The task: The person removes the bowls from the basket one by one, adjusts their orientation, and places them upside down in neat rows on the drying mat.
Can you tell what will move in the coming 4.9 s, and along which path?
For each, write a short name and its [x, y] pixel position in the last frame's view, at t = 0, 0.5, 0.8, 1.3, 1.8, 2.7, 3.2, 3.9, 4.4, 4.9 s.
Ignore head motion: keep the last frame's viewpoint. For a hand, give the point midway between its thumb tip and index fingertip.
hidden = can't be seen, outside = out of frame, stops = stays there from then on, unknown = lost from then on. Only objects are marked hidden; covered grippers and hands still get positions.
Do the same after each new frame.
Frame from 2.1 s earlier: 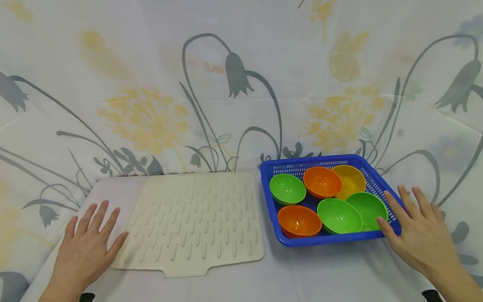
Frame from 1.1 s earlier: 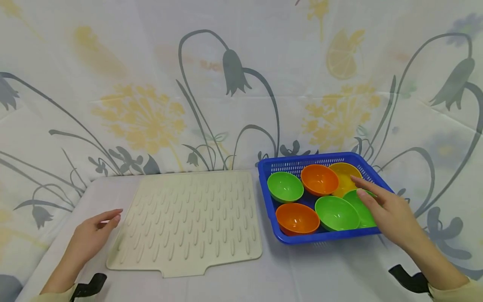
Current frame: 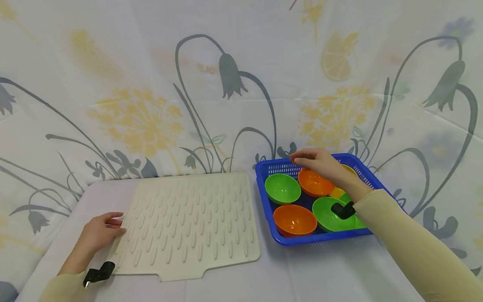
green plastic bowl: [283, 190] [283, 190] [283, 190] [283, 190] [285, 191] [281, 173] [269, 181] [255, 197] [243, 206] [235, 211]
left hand: [128, 220] [129, 222] [128, 222] [128, 221] [129, 222] [129, 223] [128, 222] [130, 221] [159, 207] [202, 210]
right hand: [294, 159] [285, 169] [287, 172] [287, 175] [286, 174] [290, 161] [279, 166] [266, 180] [254, 188] [248, 193]

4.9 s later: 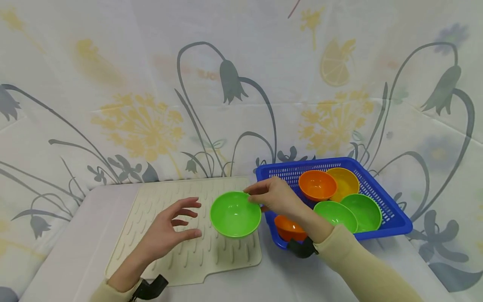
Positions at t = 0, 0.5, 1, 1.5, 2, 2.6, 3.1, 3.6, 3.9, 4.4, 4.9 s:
green plastic bowl: [235, 214] [230, 213] [228, 213] [223, 211] [218, 208] [220, 211] [219, 210] [209, 212] [199, 209] [181, 203] [170, 197]
left hand: [203, 214] [220, 213] [215, 212] [209, 211] [206, 210] [213, 221] [209, 210] [205, 210] [196, 205] [179, 198] [166, 196]
right hand: [248, 196] [245, 195] [243, 196] [243, 198] [239, 197] [231, 200] [230, 199] [221, 205] [212, 206] [195, 199] [184, 197]

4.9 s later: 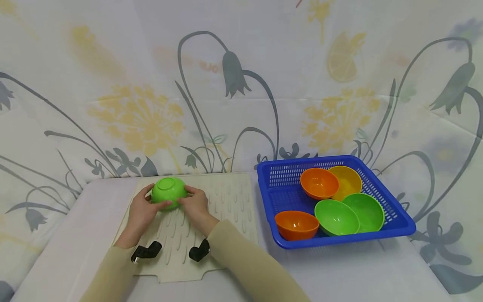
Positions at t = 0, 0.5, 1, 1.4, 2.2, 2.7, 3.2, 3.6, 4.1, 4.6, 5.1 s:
green plastic bowl: [169, 193] [162, 188] [158, 189] stops
orange plastic bowl: [297, 226] [297, 226] [297, 226] [297, 226] [297, 226] [297, 226] [297, 226] [297, 226] [301, 227] [299, 222] [296, 213]
left hand: [165, 192] [156, 189] stops
right hand: [183, 193] [177, 193] [174, 194] [175, 194] [180, 158] [222, 140] [269, 165] [280, 200] [286, 209] [290, 205] [293, 194]

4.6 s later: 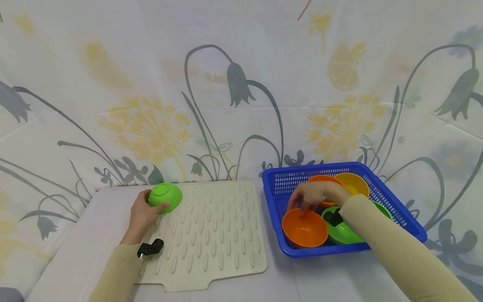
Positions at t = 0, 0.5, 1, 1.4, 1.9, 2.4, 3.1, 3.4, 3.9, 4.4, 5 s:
orange plastic bowl: [304, 227] [301, 217] [295, 203] [282, 189] [258, 187] [238, 192] [226, 200] [228, 201] [226, 201] stops
left hand: [162, 196] [163, 196] [163, 196] [162, 196] [161, 194] [194, 189] [220, 199] [220, 201] [216, 204] [212, 203] [219, 212]
right hand: [296, 212] [298, 201] [300, 188] [293, 177] [273, 173] [254, 177] [244, 185] [245, 187] [246, 189] [244, 194] [236, 192]

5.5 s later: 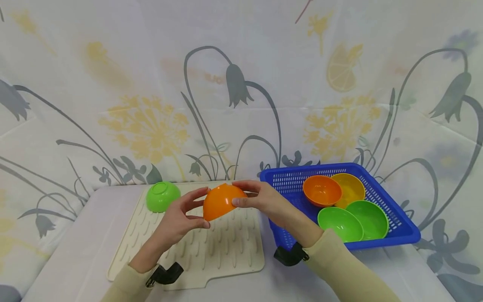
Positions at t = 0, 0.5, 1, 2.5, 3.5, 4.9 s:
orange plastic bowl: [223, 201] [220, 204] [214, 207] [201, 196] stops
left hand: [214, 204] [213, 205] [210, 205] [197, 196] stops
right hand: [234, 192] [230, 197] [226, 203] [213, 194] [212, 195] [214, 167]

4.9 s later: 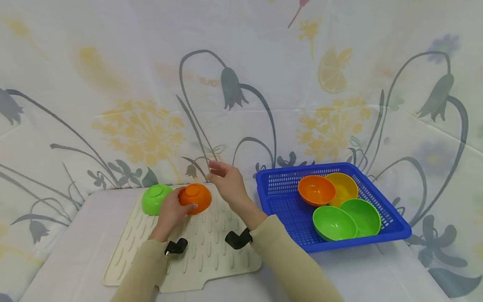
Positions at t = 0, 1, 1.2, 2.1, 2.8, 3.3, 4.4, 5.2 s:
orange plastic bowl: [316, 190] [316, 190] [316, 190] [317, 191] [316, 190] [307, 187] [266, 202] [251, 214]
right hand: [211, 169] [326, 164] [332, 171] [331, 185] [331, 183] [320, 179] [279, 188] [263, 199]

